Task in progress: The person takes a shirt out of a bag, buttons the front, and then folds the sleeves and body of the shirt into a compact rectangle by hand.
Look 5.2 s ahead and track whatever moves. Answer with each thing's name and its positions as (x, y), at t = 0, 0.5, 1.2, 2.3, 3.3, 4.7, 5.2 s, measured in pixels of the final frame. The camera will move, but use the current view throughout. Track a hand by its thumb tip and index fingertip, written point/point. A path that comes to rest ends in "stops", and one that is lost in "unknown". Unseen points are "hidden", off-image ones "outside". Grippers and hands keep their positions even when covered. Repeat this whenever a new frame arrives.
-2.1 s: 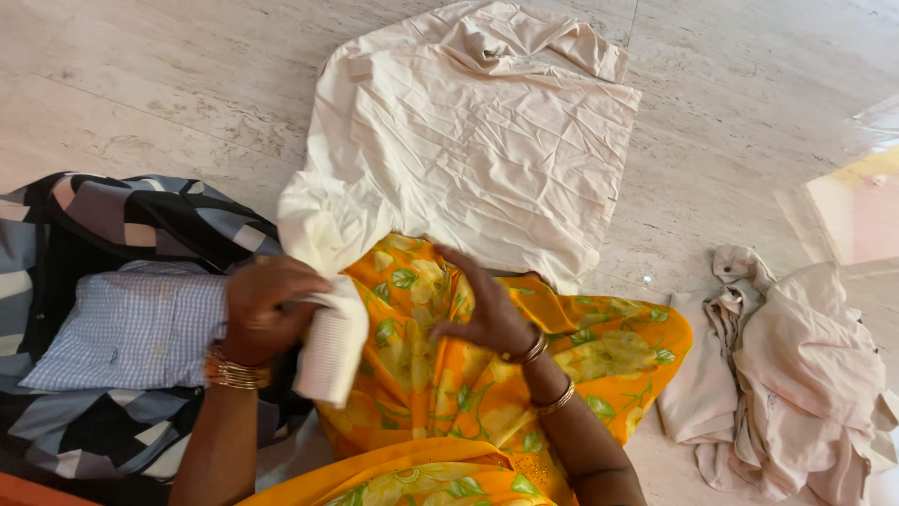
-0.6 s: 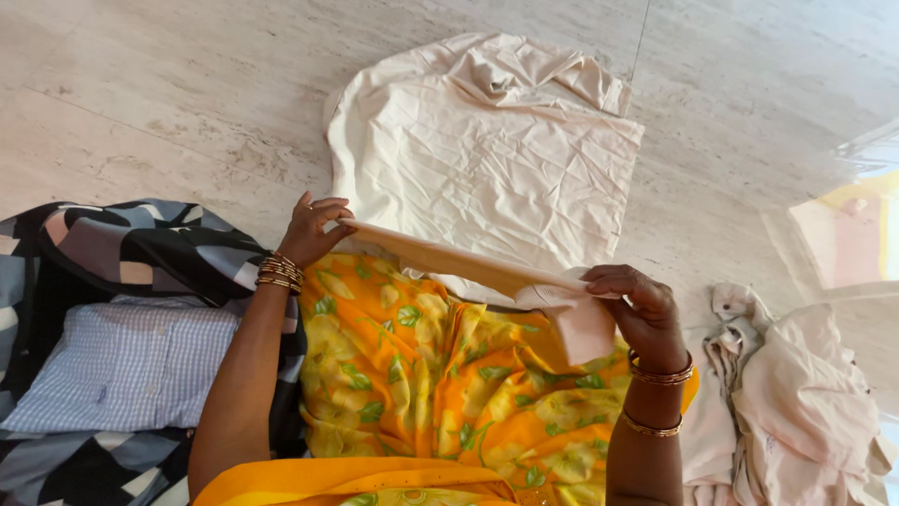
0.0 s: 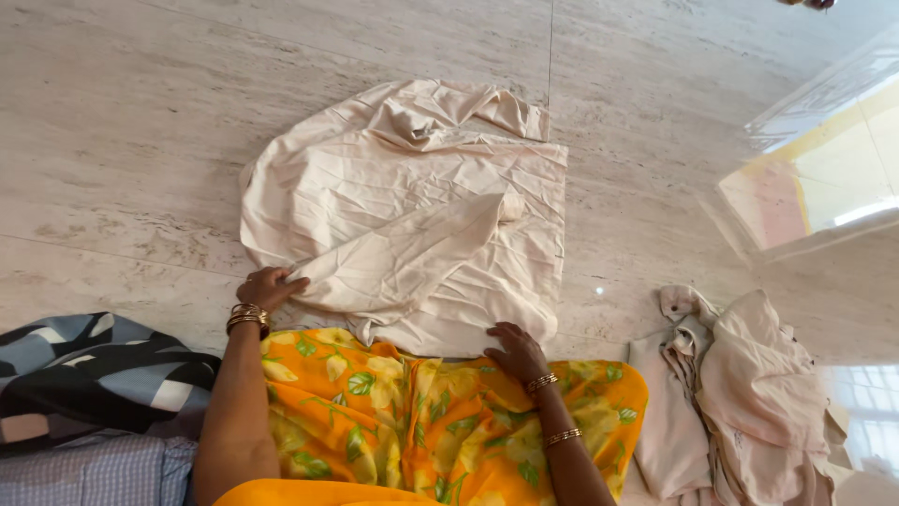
cream long-sleeved shirt: (410, 232) (411, 244) (405, 268) (412, 282) (424, 276) (416, 245) (403, 283)
left hand: (309, 288)/(290, 282) (285, 280)/(281, 283) (268, 297)/(264, 299) (421, 360)/(414, 324) (424, 367)/(425, 335) (417, 318)/(408, 284) (422, 326)/(400, 297)
right hand: (489, 352)/(492, 333) (512, 347)/(512, 348) (520, 218)/(526, 210) (496, 268)/(499, 267) (459, 254)/(473, 234) (549, 188)/(548, 200) (506, 304)/(507, 293)

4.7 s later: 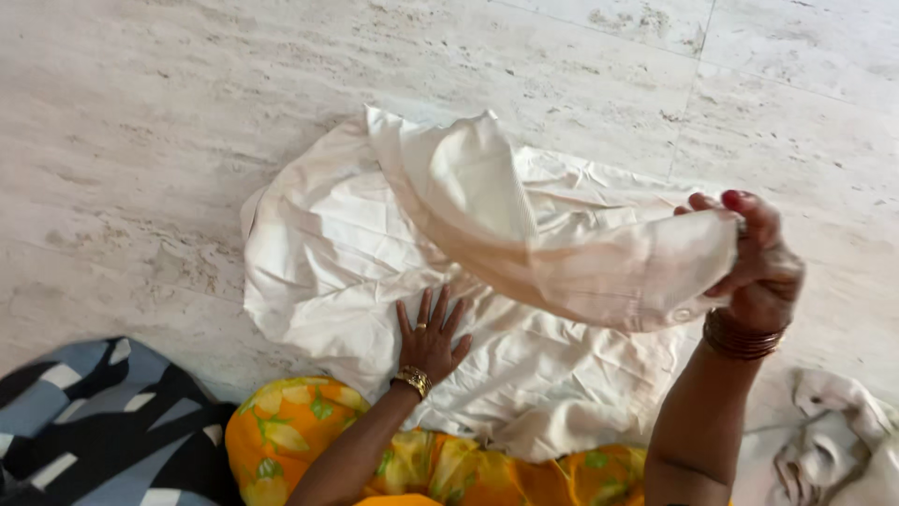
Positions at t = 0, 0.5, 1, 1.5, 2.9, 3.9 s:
cream long-sleeved shirt: (471, 274) (457, 276) (470, 305) (487, 304) (481, 307) (463, 297)
left hand: (468, 336)/(461, 295) (472, 349)/(450, 304) (466, 343)/(444, 310) (442, 334)/(451, 328) (398, 253)/(382, 245) (371, 178)/(367, 165)
right hand: (720, 267)/(709, 289) (591, 314)/(595, 297) outside (542, 431)/(570, 411) (558, 443)/(568, 417) (574, 427)/(598, 398)

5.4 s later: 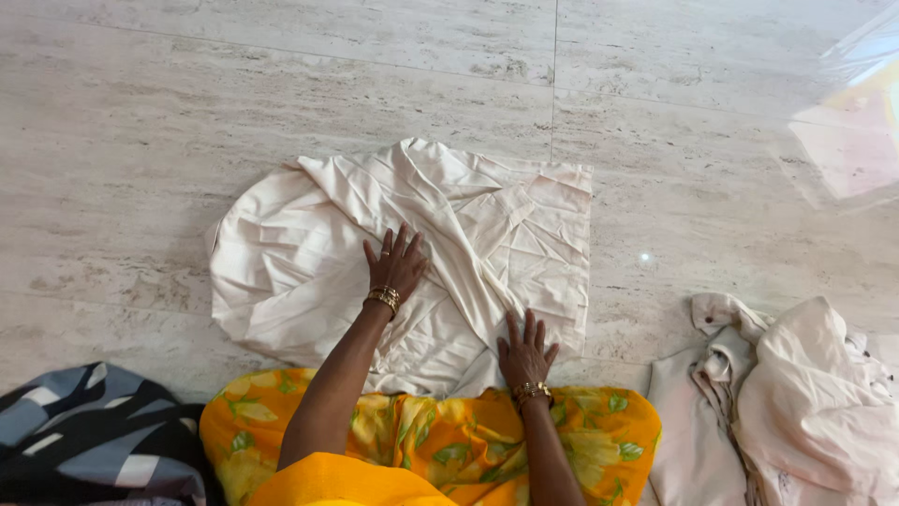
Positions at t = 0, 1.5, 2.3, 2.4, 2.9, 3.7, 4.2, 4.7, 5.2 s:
cream long-sleeved shirt: (410, 264) (401, 243) (382, 250) (384, 254) (401, 246) (383, 243) (401, 237) (407, 231) (416, 232)
left hand: (425, 259)/(419, 232) (381, 365)/(381, 358) (350, 359)/(357, 346) (351, 362)/(356, 355) (357, 362)/(358, 354) (334, 347)/(334, 348) (324, 342)/(321, 317) (327, 340)/(329, 332) (427, 326)/(423, 312)
right hand: (498, 341)/(511, 314) (571, 336)/(570, 311) (572, 358)/(583, 354) (586, 342)/(593, 339) (555, 370)/(562, 348) (578, 352)/(571, 341) (599, 327)/(601, 319) (595, 346)/(590, 326) (503, 309)/(510, 301)

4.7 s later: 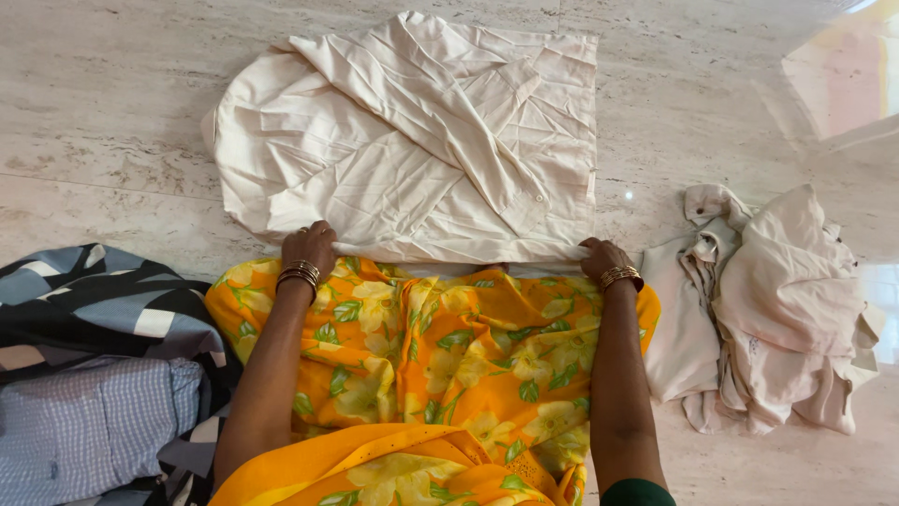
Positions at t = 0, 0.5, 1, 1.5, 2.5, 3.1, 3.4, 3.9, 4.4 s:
left hand: (330, 249)/(331, 242) (428, 239)/(424, 226) (423, 236)/(419, 219) (422, 236)/(423, 225) (423, 243)/(422, 230) (425, 243)/(425, 234) (419, 244)/(420, 234) stops
right hand: (586, 261)/(582, 245) (501, 225)/(508, 218) (513, 215)/(510, 213) (512, 142)/(514, 141) (497, 138)/(519, 114) (522, 215)/(536, 205) (520, 227)/(536, 217) (523, 227)/(532, 236) (570, 212)/(584, 193)

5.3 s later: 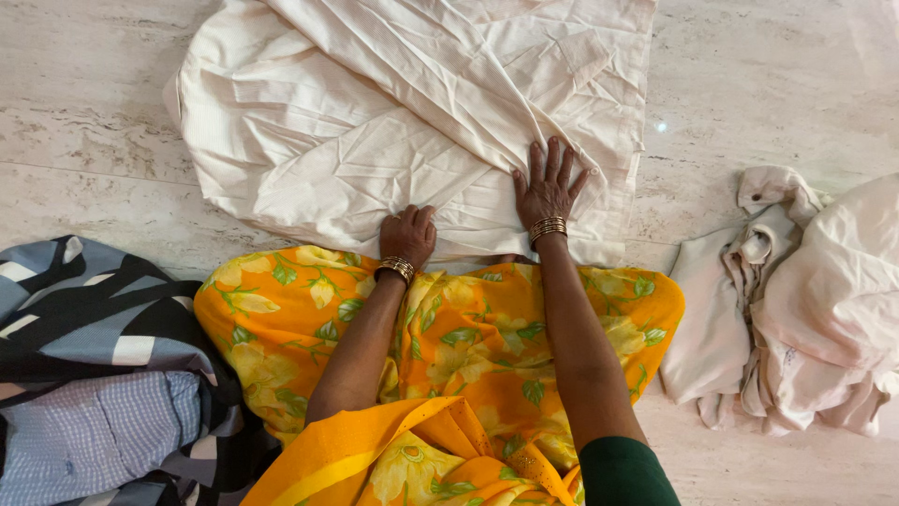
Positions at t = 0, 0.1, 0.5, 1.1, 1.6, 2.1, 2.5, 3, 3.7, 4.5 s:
cream long-sleeved shirt: (414, 121) (418, 118) (433, 91) (421, 112) (416, 120) (410, 130) (421, 139) (428, 152) (415, 154) (412, 131)
left hand: (429, 222)/(431, 210) (431, 223)/(430, 211) (409, 231)/(408, 206) (309, 210)/(309, 203) (300, 200)/(297, 193) (305, 172)/(301, 178) (318, 172)/(310, 176) (445, 184)/(440, 154) (435, 175)/(430, 144) (432, 182)/(424, 150)
right hand: (516, 172)/(537, 145) (517, 173)/(537, 142) (562, 266)/(566, 226) (600, 247)/(599, 232) (635, 200)/(634, 195) (621, 158)/(626, 158) (612, 169)/(627, 160) (450, 185)/(456, 156) (512, 156)/(525, 129) (593, 146)/(610, 124)

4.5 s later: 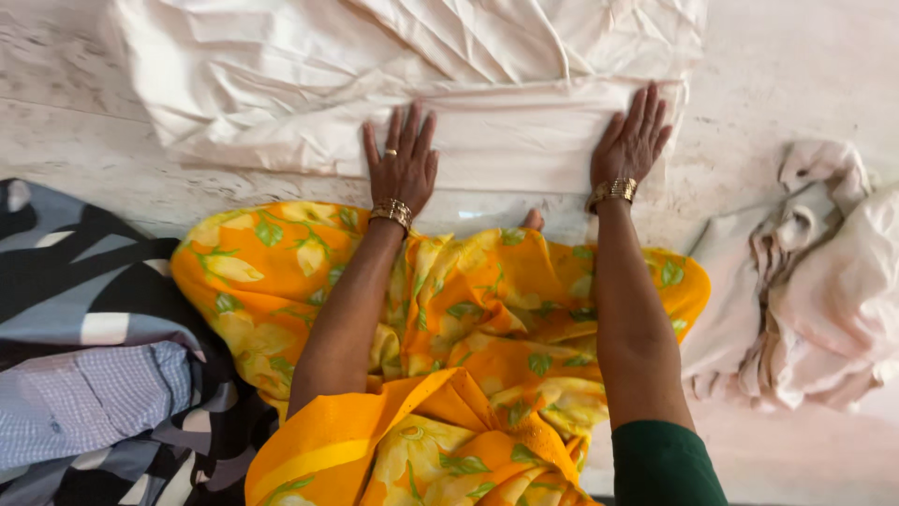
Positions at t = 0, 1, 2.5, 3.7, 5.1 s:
cream long-sleeved shirt: (410, 77) (446, 81) (432, 71) (420, 117) (423, 130)
left hand: (431, 144)/(424, 104) (420, 124)/(410, 81) (448, 53)/(431, 2) (274, 65)/(272, 50) (467, 115)/(453, 67)
right hand: (622, 113)/(645, 86) (539, 123)/(563, 92) outside (666, 127)/(669, 113) (598, 69)/(632, 37)

